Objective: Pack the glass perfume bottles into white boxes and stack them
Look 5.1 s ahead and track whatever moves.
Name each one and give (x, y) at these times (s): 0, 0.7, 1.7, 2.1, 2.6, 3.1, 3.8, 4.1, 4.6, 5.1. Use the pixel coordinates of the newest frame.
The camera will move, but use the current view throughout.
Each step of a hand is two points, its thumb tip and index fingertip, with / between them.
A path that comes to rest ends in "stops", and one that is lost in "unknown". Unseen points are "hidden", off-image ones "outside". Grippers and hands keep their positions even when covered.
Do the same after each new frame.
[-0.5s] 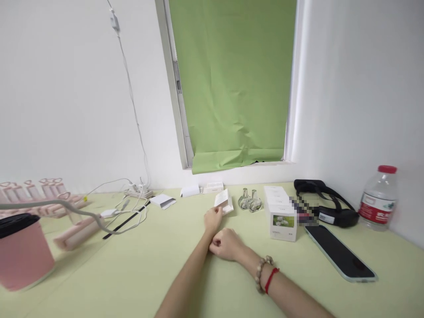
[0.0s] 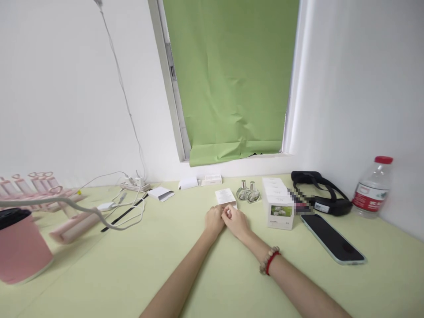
white box with printed text: (225, 197) (217, 199) (210, 207) stops
white folded cardboard insert: (161, 193) (161, 193) (161, 193) (161, 193) (161, 193) (161, 193) (174, 187) (180, 191) (226, 206) (207, 211)
left hand: (224, 213)/(225, 212) (225, 210)/(226, 208) (180, 201)/(173, 201) (181, 200)/(175, 199) (182, 203)/(174, 202) (173, 202)/(166, 199) (177, 198)/(168, 185) (179, 202)/(170, 190) (218, 237)/(225, 218) (215, 227)/(192, 197)
right hand: (225, 213)/(224, 215) (227, 220)/(224, 214) (226, 220)/(227, 222) (225, 220)/(227, 221) (225, 222)/(226, 224) (224, 222)/(226, 224) (225, 216)/(225, 214) (227, 213)/(226, 204) (227, 210)/(228, 192) (216, 220)/(208, 202)

